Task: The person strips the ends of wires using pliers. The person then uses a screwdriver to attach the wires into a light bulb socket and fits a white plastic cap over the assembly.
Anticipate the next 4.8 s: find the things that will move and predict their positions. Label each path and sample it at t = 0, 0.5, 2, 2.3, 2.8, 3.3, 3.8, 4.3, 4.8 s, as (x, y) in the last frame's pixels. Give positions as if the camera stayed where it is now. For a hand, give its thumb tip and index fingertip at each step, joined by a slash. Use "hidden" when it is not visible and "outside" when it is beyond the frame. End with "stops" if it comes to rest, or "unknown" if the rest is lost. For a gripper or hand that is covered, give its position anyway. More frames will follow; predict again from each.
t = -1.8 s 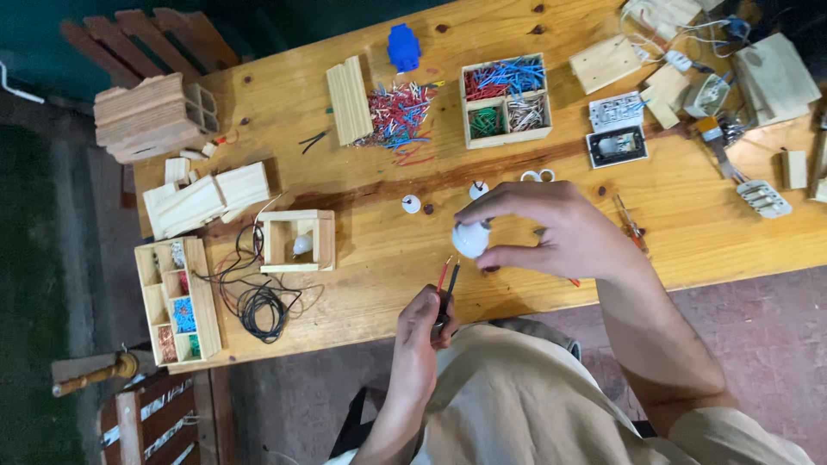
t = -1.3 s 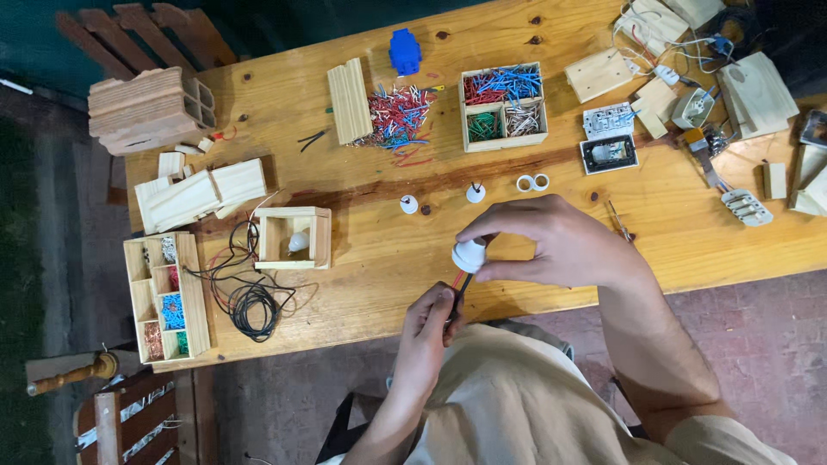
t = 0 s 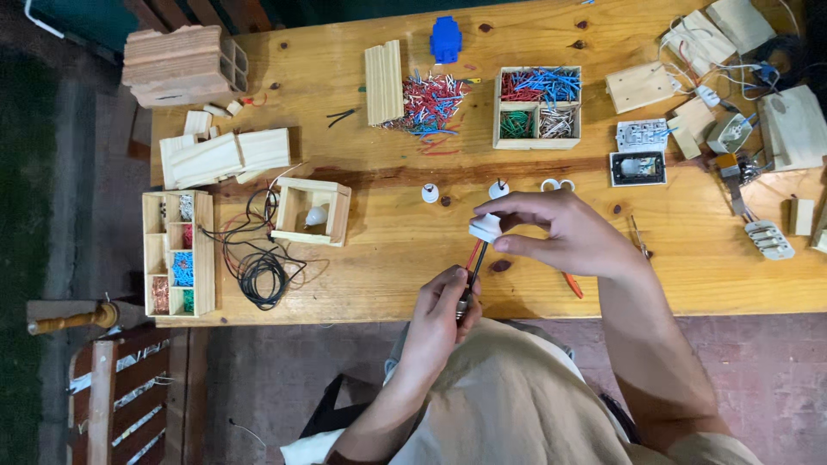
white plastic socket cap: (486, 227) (475, 233) (478, 265) (483, 268) (476, 277) (472, 274) (487, 264) (477, 267) (473, 275)
left hand: (462, 270)/(480, 290) (452, 268)/(470, 286) (456, 284)/(475, 308) (469, 290)/(471, 312) (467, 292)/(472, 301) (468, 306)/(456, 283) (472, 298)/(465, 287) (465, 296)/(462, 302) (464, 298)/(463, 314)
right hand: (496, 240)/(475, 209) (485, 232)/(473, 216) (485, 270)/(472, 250) (491, 271)/(477, 254) (485, 280)/(474, 263) (483, 273)/(476, 260) (501, 261)/(486, 250) (493, 268)/(482, 249) (488, 272)/(471, 257)

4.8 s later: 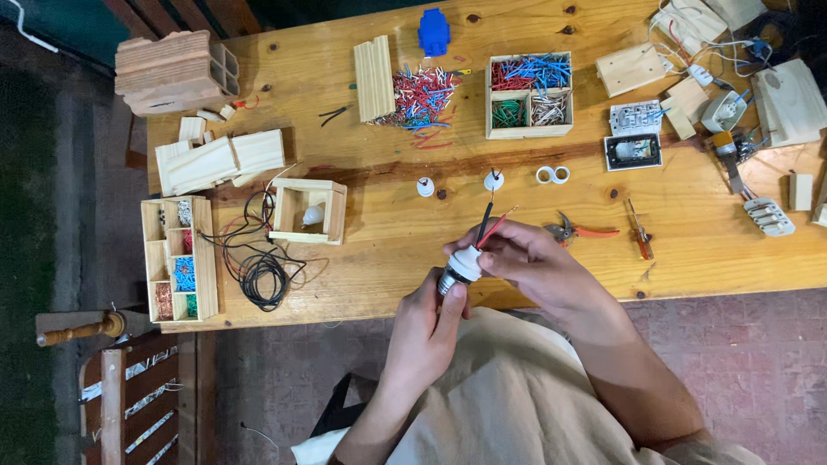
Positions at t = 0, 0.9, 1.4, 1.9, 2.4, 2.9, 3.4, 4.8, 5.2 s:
white plastic socket cap: (467, 264) (469, 261) (473, 262) (468, 256) (470, 261) (466, 259) (471, 260) (466, 243) (467, 247)
metal bulb socket with red and black wires: (452, 282) (450, 280) (457, 280) (455, 274) (458, 279) (457, 279) (461, 275) (460, 262) (471, 270)
left hand: (458, 286)/(459, 303) (452, 282)/(458, 306) (463, 286)/(459, 305) (460, 283)/(455, 298) (465, 289)/(454, 292) (466, 287)/(457, 291) (457, 278)/(471, 306) (464, 266)/(470, 270) (488, 286)/(462, 257)
right hand: (480, 260)/(464, 246) (485, 280)/(460, 263) (481, 276)/(457, 245) (473, 259)/(457, 252) (470, 268)/(458, 253) (470, 265)/(453, 253) (483, 248)/(464, 267) (481, 261)/(480, 240) (476, 283)/(473, 245)

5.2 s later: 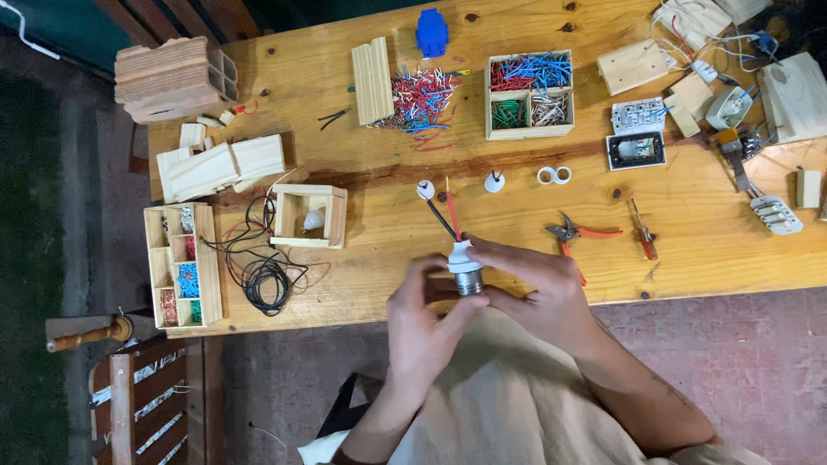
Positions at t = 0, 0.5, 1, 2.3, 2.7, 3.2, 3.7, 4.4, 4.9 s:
white plastic socket cap: (463, 257) (463, 276) (459, 274) (458, 280) (469, 288) (481, 280) (489, 273) (487, 274) (457, 273)
metal bulb socket with red and black wires: (468, 280) (467, 300) (466, 295) (453, 286) (462, 295) (472, 292) (483, 292) (481, 283) (450, 280)
left hand: (484, 296)/(459, 266) (478, 324)/(450, 268) (476, 316)/(447, 266) (466, 296)/(468, 262) (489, 305)/(488, 281) (499, 302)/(477, 262) (504, 309)/(476, 260) (496, 291)/(491, 256) (461, 290)/(460, 260)
right hand: (473, 293)/(468, 255) (475, 315)/(484, 265) (476, 313)/(478, 264) (473, 274)/(466, 247) (478, 273)/(488, 272) (489, 251)/(498, 249) (486, 244)/(496, 235) (498, 252)/(500, 246) (468, 243)/(472, 236)

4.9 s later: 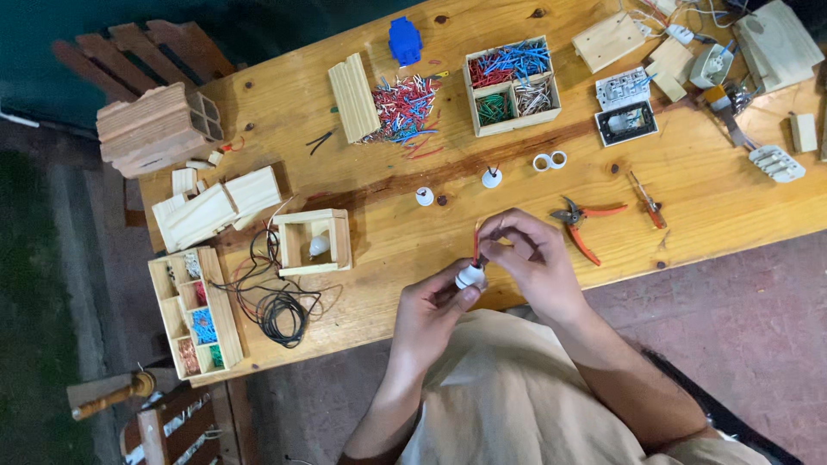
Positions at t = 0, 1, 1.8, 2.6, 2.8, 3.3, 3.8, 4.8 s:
white plastic socket cap: (472, 276) (518, 257) (505, 262) (506, 241) (511, 243) (519, 250) (518, 253) (513, 261)
metal bulb socket with red and black wires: (467, 285) (529, 273) (523, 267) (526, 240) (531, 243) (534, 248) (539, 249) (532, 258)
white plastic ring: (558, 159) (558, 159) (559, 161) (551, 240) (553, 240) (546, 246) (544, 245) (543, 255)
left hand: (478, 293)/(472, 263) (509, 262)/(514, 254) (510, 275)/(505, 250) (519, 252)/(499, 226) (525, 253)/(507, 226) (537, 259)/(519, 235) (537, 265)/(518, 239) (532, 270)/(513, 237)
right hand: (479, 246)/(481, 239) (529, 289)/(526, 255) (546, 187)/(552, 156) (536, 254)/(546, 225) (546, 253)/(547, 221) (544, 250)/(539, 230) (545, 254)/(549, 248) (542, 270)/(534, 237)

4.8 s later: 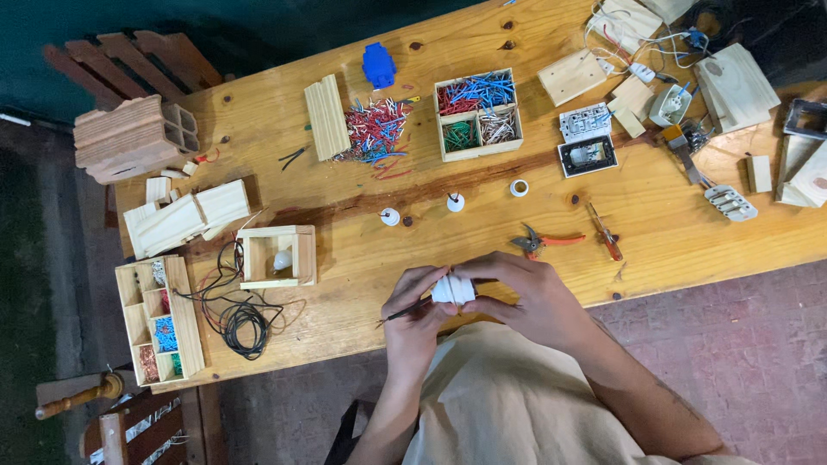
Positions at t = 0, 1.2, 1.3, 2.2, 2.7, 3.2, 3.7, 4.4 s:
white plastic socket cap: (442, 291) (446, 305) (434, 297) (453, 309) (464, 298) (461, 292) (474, 289) (490, 292)
metal bulb socket with red and black wires: (460, 289) (460, 301) (459, 295) (468, 309) (480, 294) (484, 288) (497, 285) (508, 288)
white plastic ring: (464, 289) (465, 301) (455, 296) (471, 309) (485, 294) (484, 287) (502, 280) (518, 282)
left hand: (458, 301)/(445, 267) (463, 320)/(450, 284) (451, 310)/(438, 278) (473, 323)/(455, 291) (483, 316)/(466, 282) (479, 305)/(464, 277) (494, 306)/(476, 276) (504, 305)/(486, 276)
right hand: (462, 303)/(454, 271) (465, 304)/(462, 299) (457, 312)/(449, 277) (469, 290)/(471, 310) (490, 294)/(487, 289) (489, 302)/(479, 263) (497, 297)/(489, 256) (516, 285)/(511, 279)

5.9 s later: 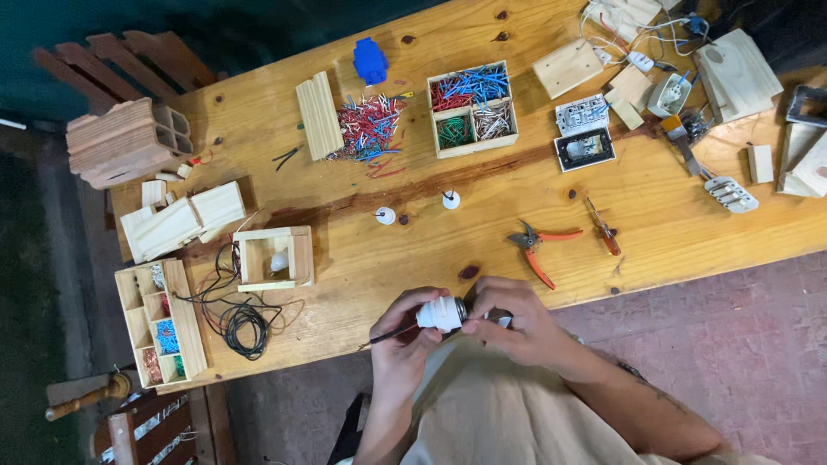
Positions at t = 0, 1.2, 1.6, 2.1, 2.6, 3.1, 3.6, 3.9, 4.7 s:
white plastic socket cap: (428, 315) (419, 290) (428, 290) (428, 286) (441, 277) (442, 276) (447, 263) (443, 272) (435, 272)
metal bulb socket with red and black wires: (456, 311) (443, 286) (452, 286) (453, 282) (466, 274) (467, 274) (466, 256) (462, 264) (458, 266)
white plastic ring: (447, 313) (436, 287) (445, 287) (445, 283) (458, 274) (459, 275) (459, 259) (455, 266) (448, 268)
white plastic ring: (500, 319) (488, 282) (476, 280) (476, 276) (481, 275) (475, 273) (491, 255) (494, 257) (472, 272)
left hand: (435, 333)/(435, 296) (445, 303)/(426, 272) (455, 304)/(437, 270) (454, 300)/(435, 265) (461, 289)/(445, 258) (461, 291)/(451, 261) (463, 275)/(453, 251) (453, 278)/(446, 256) (442, 279)/(438, 255)
right hand: (464, 325)/(468, 327) (483, 248)/(473, 267) (473, 281)/(484, 281) (475, 290)/(473, 256) (484, 289)/(473, 262) (481, 282)/(474, 262) (488, 275)/(483, 236) (491, 261)/(484, 249) (469, 288)/(478, 280)

